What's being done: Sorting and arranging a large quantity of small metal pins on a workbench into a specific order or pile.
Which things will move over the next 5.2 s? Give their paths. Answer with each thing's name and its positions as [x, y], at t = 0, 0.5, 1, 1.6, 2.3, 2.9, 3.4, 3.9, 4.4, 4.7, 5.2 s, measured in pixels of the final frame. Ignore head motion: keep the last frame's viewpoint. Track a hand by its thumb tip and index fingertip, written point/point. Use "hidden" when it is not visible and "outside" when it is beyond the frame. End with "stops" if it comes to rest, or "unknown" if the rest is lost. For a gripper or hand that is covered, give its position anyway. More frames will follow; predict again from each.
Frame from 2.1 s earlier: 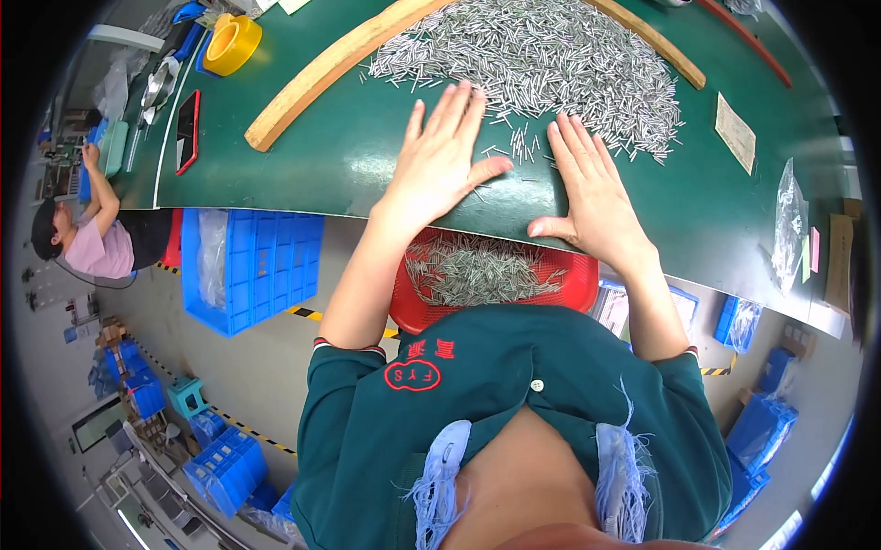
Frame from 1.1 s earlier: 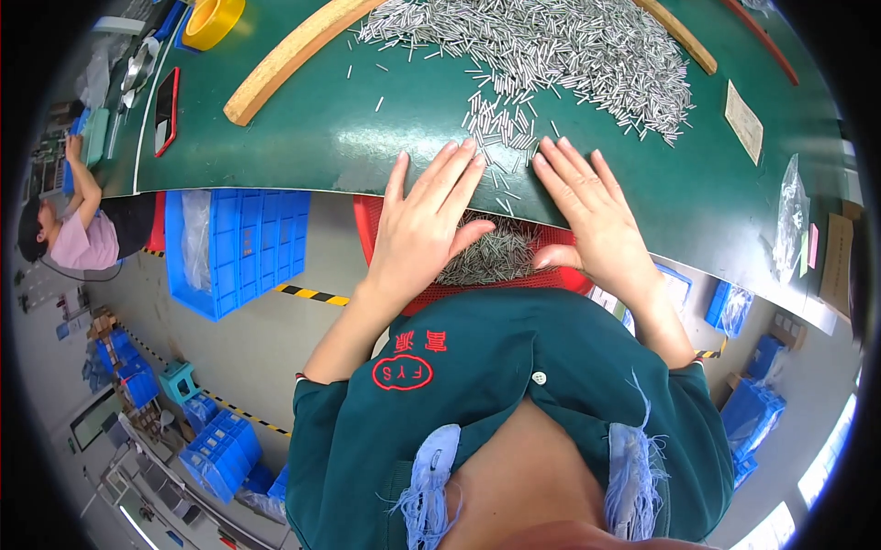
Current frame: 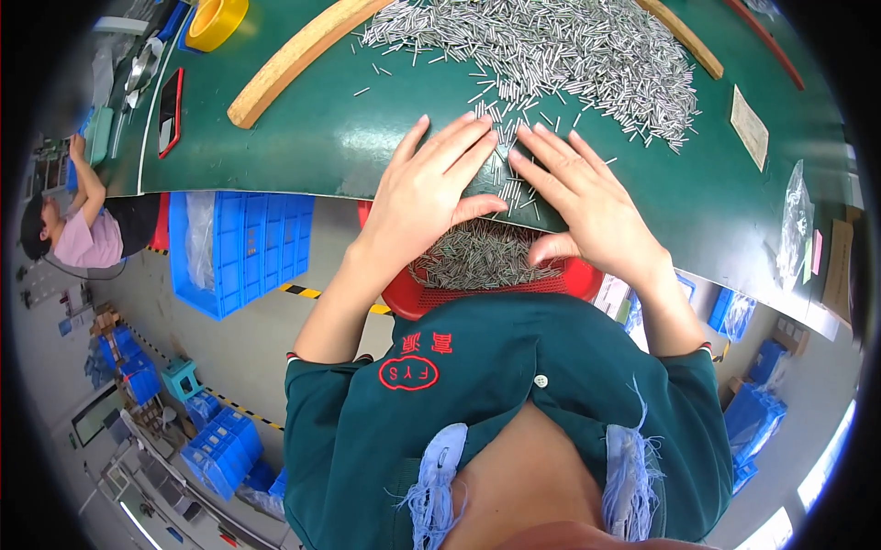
bunch of small metal pins: [505, 162] [504, 172] [504, 196] hidden hidden hidden hidden hidden hidden hidden hidden
bunch of small metal pins: hidden hidden hidden hidden [508, 157] [494, 162] [497, 181] hidden hidden hidden hidden
left hand: [500, 212]/[491, 143] [496, 195]/[493, 120] [494, 251]/[499, 165] [495, 191]/[483, 124] [502, 249]/[501, 158] [475, 235]/[458, 153] [486, 209]/[465, 125] [469, 156]/[479, 123] [469, 121]/[484, 99] [436, 131]/[419, 109] [282, 130]/[262, 126]
right hand: [527, 271]/[512, 161] [529, 258]/[517, 148] [522, 275]/[511, 167] [552, 238]/[575, 141] [515, 275]/[520, 151] [530, 285]/[542, 173] [512, 267]/[506, 158] [503, 279]/[479, 205] [547, 195]/[535, 139] [563, 185]/[548, 133] [559, 179]/[543, 129]

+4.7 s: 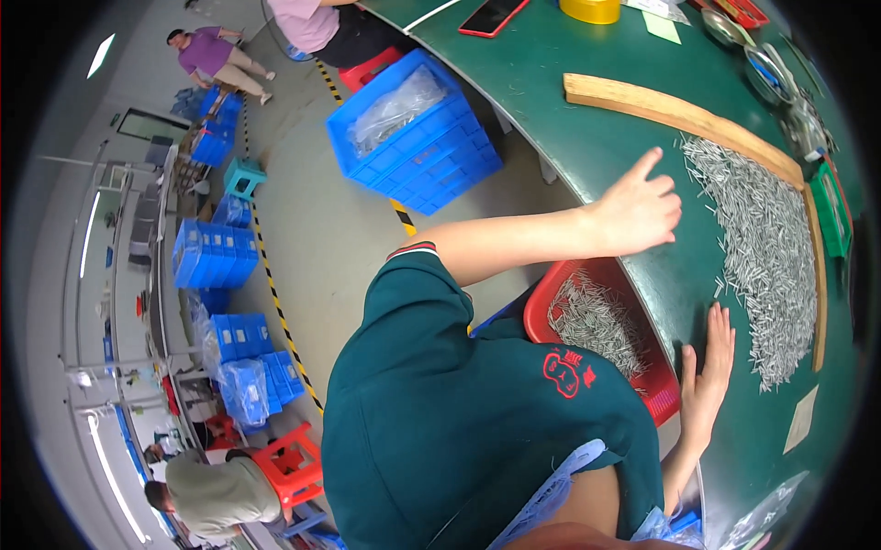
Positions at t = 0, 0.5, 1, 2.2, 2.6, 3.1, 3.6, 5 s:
bunch of small metal pins: hidden hidden hidden [709, 282] [696, 293] [686, 305] [692, 300] [692, 296]
left hand: [658, 238]/[662, 214] [568, 123]/[559, 104] [710, 260]/[724, 220] [646, 332]/[691, 259] [619, 317]/[660, 261] [617, 352]/[659, 322] [632, 341]/[667, 319] [632, 323]/[654, 298]
right hand: [690, 345]/[713, 307] [691, 340]/[712, 302] [716, 327]/[755, 289] [643, 370]/[716, 316] [641, 398]/[708, 339] [632, 385]/[682, 331] unknown

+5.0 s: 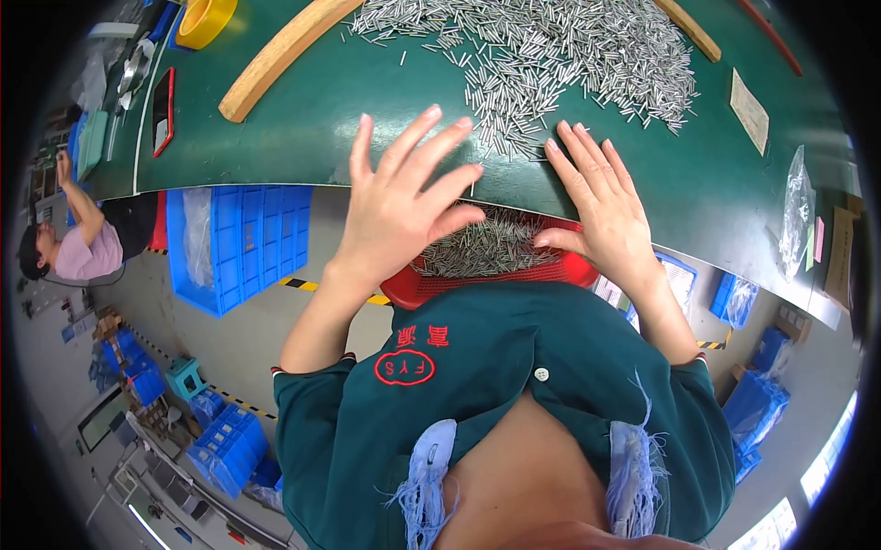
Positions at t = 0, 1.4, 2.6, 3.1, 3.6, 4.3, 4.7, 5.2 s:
bunch of small metal pins: [505, 132] [507, 154] [508, 165] [514, 166] [519, 166] [505, 162] [509, 168] [503, 172]
left hand: [474, 216]/[469, 176] [496, 211]/[500, 145] [484, 182]/[480, 122] [495, 169]/[503, 107] [508, 168]/[518, 119] [386, 86]/[375, 83] [449, 166]/[498, 148] [433, 218]/[439, 178]

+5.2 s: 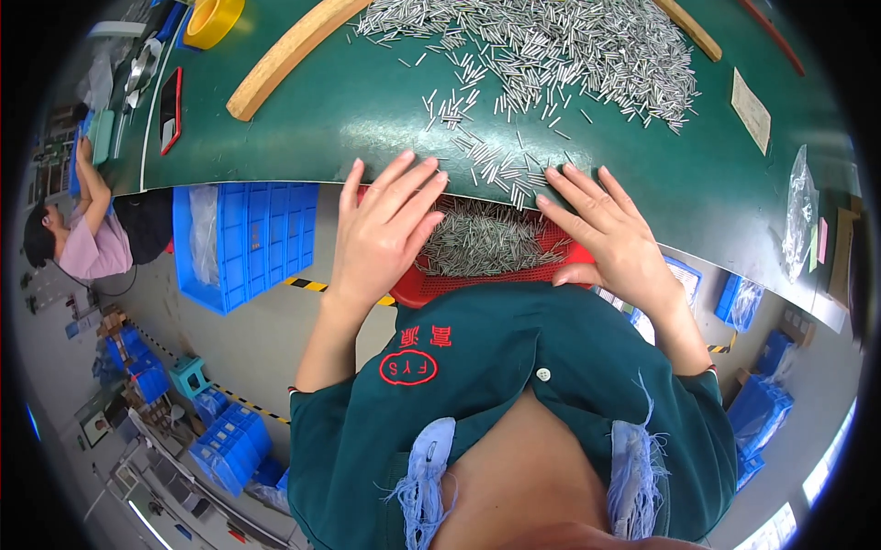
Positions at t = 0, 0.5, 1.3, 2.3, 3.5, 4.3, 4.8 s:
bunch of small metal pins: hidden hidden hidden hidden hidden [505, 119] [493, 150]
left hand: [436, 218]/[442, 178] [468, 195]/[477, 151] [479, 212]/[486, 165] [598, 214]/[618, 164] [451, 220]/[399, 131] [510, 184]/[492, 90] [460, 231]/[430, 139]
right hand: [555, 280]/[547, 191] [524, 255]/[507, 174] [544, 229]/[528, 163] [618, 212]/[661, 119] [588, 234]/[627, 133] [520, 201]/[529, 89] [551, 260]/[555, 147]

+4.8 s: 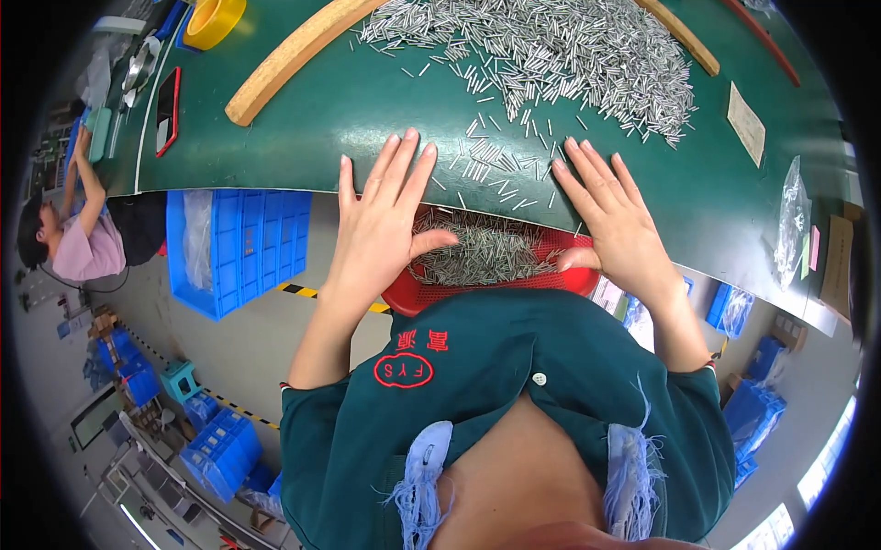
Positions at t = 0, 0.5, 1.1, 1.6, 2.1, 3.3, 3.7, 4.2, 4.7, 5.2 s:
bunch of small metal pins: [493, 162] [495, 159] [504, 154] [505, 169] [510, 170] hidden hidden hidden hidden hidden
bunch of small metal pins: hidden hidden hidden hidden hidden hidden [521, 75] [498, 135] [498, 156] [499, 160]
left hand: [459, 242]/[430, 149] [487, 278]/[491, 186] [509, 182]/[494, 92] [474, 246]/[465, 148] [500, 247]/[499, 143] [479, 244]/[467, 171] [533, 129]/[511, 55] [507, 236]/[479, 139] [486, 262]/[484, 204] [495, 238]/[493, 188]
right hand: [548, 272]/[555, 161] [519, 282]/[506, 184] [510, 203]/[524, 89] [540, 263]/[549, 157] [520, 247]/[522, 131] [524, 293]/[501, 171] [517, 168]/[540, 66] [503, 282]/[488, 156] [533, 289]/[529, 185] [523, 273]/[509, 182]

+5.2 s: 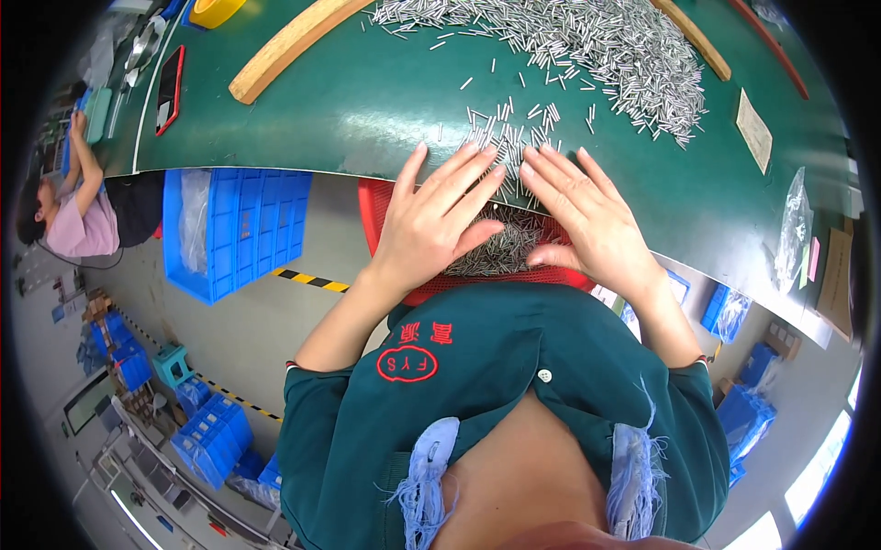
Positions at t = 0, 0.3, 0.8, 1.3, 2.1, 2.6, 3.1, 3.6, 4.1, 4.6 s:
bunch of small metal pins: [508, 148] [505, 151] [491, 146] [491, 152] [494, 189] hidden hidden hidden hidden hidden
bunch of small metal pins: hidden hidden hidden hidden hidden hidden [527, 48] [510, 113] [509, 132] [509, 139]
left hand: [501, 228]/[501, 176] [491, 223]/[489, 172] [486, 208]/[473, 148] [497, 205]/[481, 106] [478, 269]/[482, 189] [492, 265]/[503, 196] [523, 86]/[499, 22] [509, 225]/[499, 120] [489, 238]/[461, 133] [479, 245]/[477, 162]
right hand: [527, 264]/[518, 171] [529, 262]/[519, 165] [515, 261]/[499, 157] [513, 256]/[510, 134] [524, 271]/[511, 185] [551, 190]/[570, 91] [531, 131]/[552, 36] [513, 235]/[517, 116] [533, 258]/[556, 142] [533, 281]/[537, 176]

